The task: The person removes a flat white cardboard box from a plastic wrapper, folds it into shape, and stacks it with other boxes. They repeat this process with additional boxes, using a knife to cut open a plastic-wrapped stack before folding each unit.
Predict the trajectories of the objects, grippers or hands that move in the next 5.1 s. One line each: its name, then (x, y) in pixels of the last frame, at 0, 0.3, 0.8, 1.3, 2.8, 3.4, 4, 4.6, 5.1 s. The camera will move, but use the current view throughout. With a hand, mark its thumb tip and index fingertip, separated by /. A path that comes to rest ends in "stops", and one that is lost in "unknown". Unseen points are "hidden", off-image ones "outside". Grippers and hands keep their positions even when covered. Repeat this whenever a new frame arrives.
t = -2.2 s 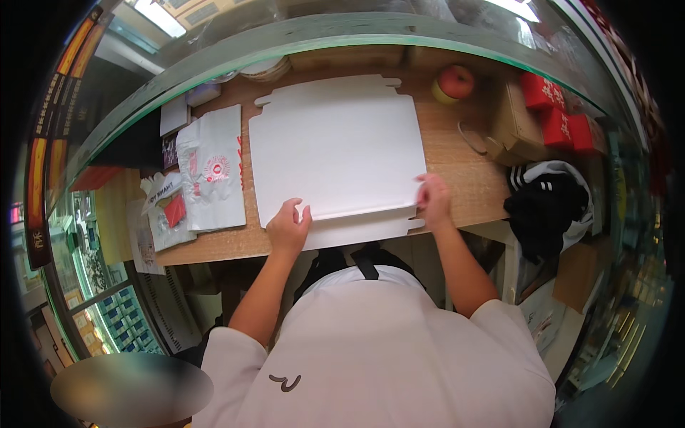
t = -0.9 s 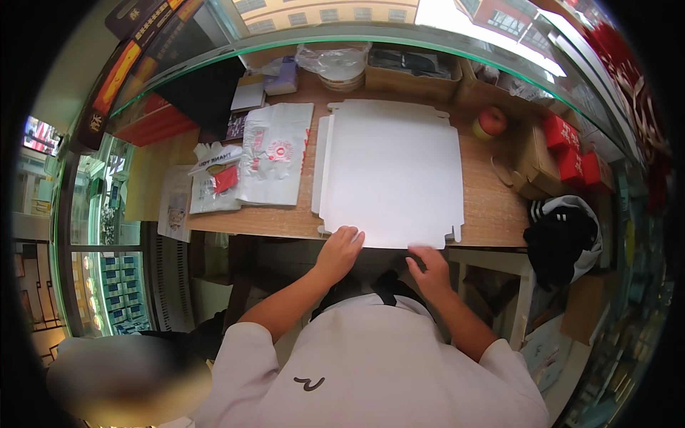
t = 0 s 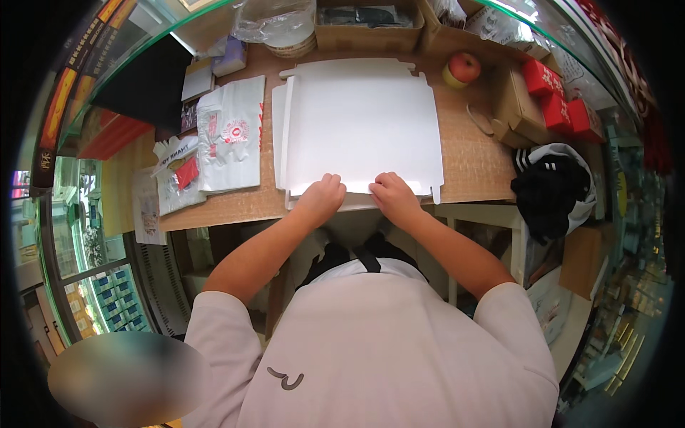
flat white cardboard box blank: (362, 128) (360, 125) (364, 122) (364, 117) (372, 135) (381, 145) stops
left hand: (333, 200)/(335, 195) (325, 193)/(319, 189) (342, 176)/(331, 181) (328, 169)/(321, 171) (315, 205)/(327, 189) (392, 258)/(408, 250) (535, 264)/(536, 250) (545, 221)/(539, 219) (546, 208)/(537, 204)
right hand: (375, 195)/(374, 190) (388, 187)/(389, 185) (358, 176)/(371, 184) (426, 153)/(419, 163) (385, 200)/(383, 191) (416, 279)/(418, 273) (500, 334)/(501, 330) (508, 358)/(500, 358) (517, 355)/(502, 355)

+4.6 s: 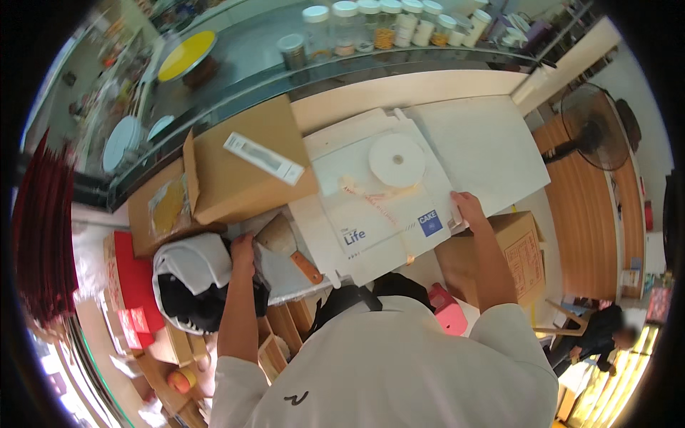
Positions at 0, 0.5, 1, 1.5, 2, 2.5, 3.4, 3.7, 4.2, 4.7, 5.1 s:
left hand: (249, 233)/(252, 234) (236, 233)/(239, 236) (242, 230)/(245, 234) (249, 225)/(255, 228) (254, 222)/(261, 224) (246, 237)/(242, 228) (236, 295)/(239, 286) (222, 330)/(224, 326) (231, 364)/(233, 361) (250, 361)/(251, 358) (309, 375)/(311, 372)
right hand: (452, 193)/(453, 197) (445, 190)/(447, 205) (445, 187)/(447, 202) (449, 184)/(453, 199) (452, 183)/(460, 194) (460, 230)/(461, 224) (301, 256)/(298, 242) (227, 276)/(226, 258) (214, 220)/(214, 200) (193, 311)/(180, 288) (159, 288)/(161, 279)

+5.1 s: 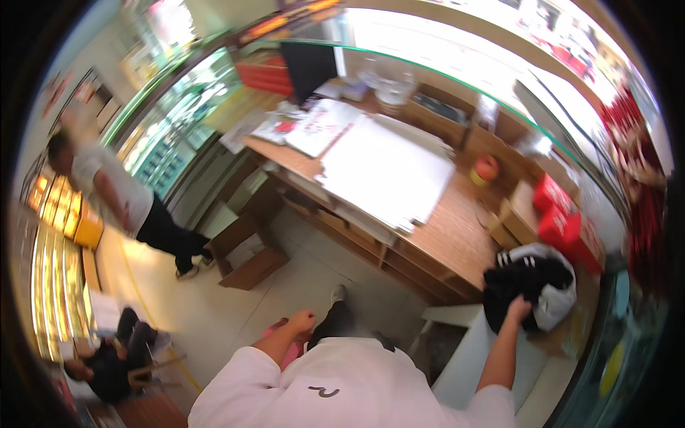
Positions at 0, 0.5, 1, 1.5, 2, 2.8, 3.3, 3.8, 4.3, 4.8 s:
left hand: (313, 318)/(314, 318) (301, 301)/(300, 304) (275, 279)/(277, 283) (308, 293)/(310, 295) (299, 311)/(300, 315) (212, 360)/(215, 358) (151, 326)/(155, 326) (182, 355)/(187, 357) (123, 308)/(126, 308) (118, 303)/(121, 305)
right hand: (521, 292)/(522, 299) (449, 277)/(463, 270) (389, 221)/(398, 213) (423, 227)/(430, 224) (420, 222)/(418, 201) (262, 254)/(265, 253) (190, 277)/(193, 278) (146, 276)/(149, 275) (143, 248)/(144, 248) (102, 245)/(104, 245)

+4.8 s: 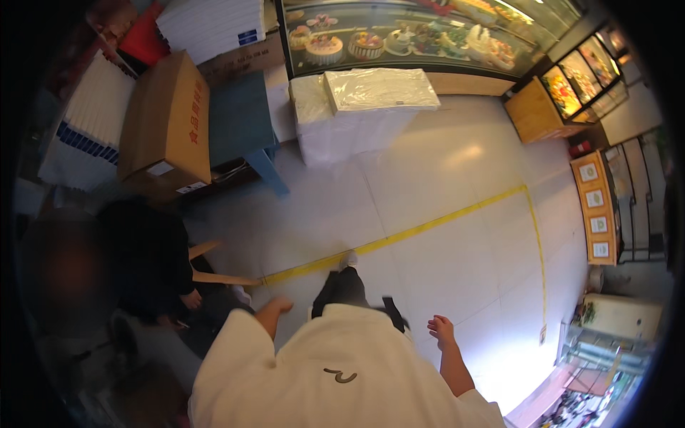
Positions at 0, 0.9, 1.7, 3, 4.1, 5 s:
long plastic-wrapped pack of flat cake boxes: (380, 90) (380, 90) (382, 93) (365, 125) (345, 103) (397, 92)
left hand: (294, 302)/(291, 301) (351, 158)/(343, 162) (337, 96)/(332, 107) (339, 221)/(351, 229) (300, 127)/(300, 140) (339, 126)/(343, 135)
right hand: (437, 321)/(435, 319) (450, 115)/(453, 119) (432, 93)/(431, 102) (369, 86)/(374, 91) (383, 66)/(384, 75) (450, 51)/(452, 56)

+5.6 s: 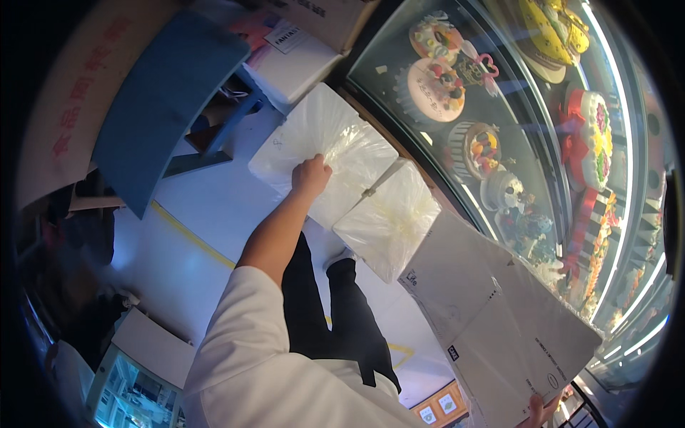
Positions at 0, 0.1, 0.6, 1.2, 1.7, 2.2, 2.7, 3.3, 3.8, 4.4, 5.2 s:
long plastic-wrapped pack of flat cake boxes: (495, 316) (497, 315) (473, 294) (334, 226) (307, 178) (303, 171) (314, 170) (303, 172) (303, 172) (303, 172) hidden
plastic-wrapped stack of white square boards: (321, 153) (318, 157) (296, 168) (289, 122) (289, 122) (289, 122) (289, 122) (289, 122) (289, 122) (289, 122) hidden
plastic-wrapped stack of white square boards: (389, 219) (389, 219) (389, 219) (389, 219) (389, 219) (389, 219) (394, 218) (407, 232) (416, 285) outside (85, 408)
left hand: (324, 168)/(317, 166) (316, 173)/(310, 170) (296, 189)/(287, 177) (220, 248)/(236, 245) (208, 220)/(223, 222) (215, 226)/(224, 228) (224, 232)/(235, 234) (232, 270)/(234, 275) (255, 354)/(257, 353) (257, 370)/(260, 368) (163, 372)/(166, 365)
right hand: (534, 396)/(558, 376) (534, 394)/(558, 375) (524, 396)/(548, 365) (461, 229)/(456, 205) (399, 129)/(396, 135) (409, 203)/(423, 194) (392, 229)/(404, 227) (425, 251)/(432, 250) (439, 294)/(438, 296) outside unknown

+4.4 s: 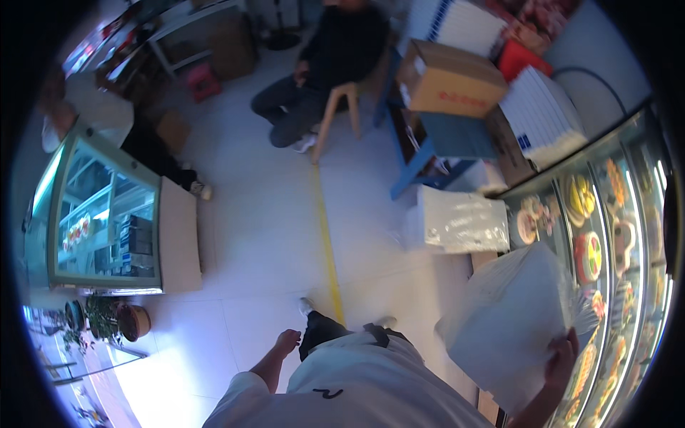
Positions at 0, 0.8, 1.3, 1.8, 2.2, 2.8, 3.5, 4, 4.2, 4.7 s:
plastic-wrapped stack of white square boards: (514, 321) (196, 90) (168, 53) (172, 21) (153, 27) (145, 76) (139, 80) stops
left hand: (299, 332)/(299, 335) (217, 239)/(222, 242) (203, 231)/(207, 236) (188, 164)/(190, 168) (181, 127)/(184, 130) (186, 109)/(189, 111) (159, 81)/(162, 82) (150, 83)/(152, 83) (153, 96)/(154, 98) (149, 64)/(150, 66)
right hand: (560, 342)/(562, 334) (226, 56)/(226, 58) (179, 36)/(179, 36) (176, 11)/(176, 11) (153, 13)/(154, 13) (144, 76)/(146, 77) (159, 90)/(160, 95) (155, 40)/(155, 42) (159, 35)/(159, 35) (180, 18)/(180, 15)

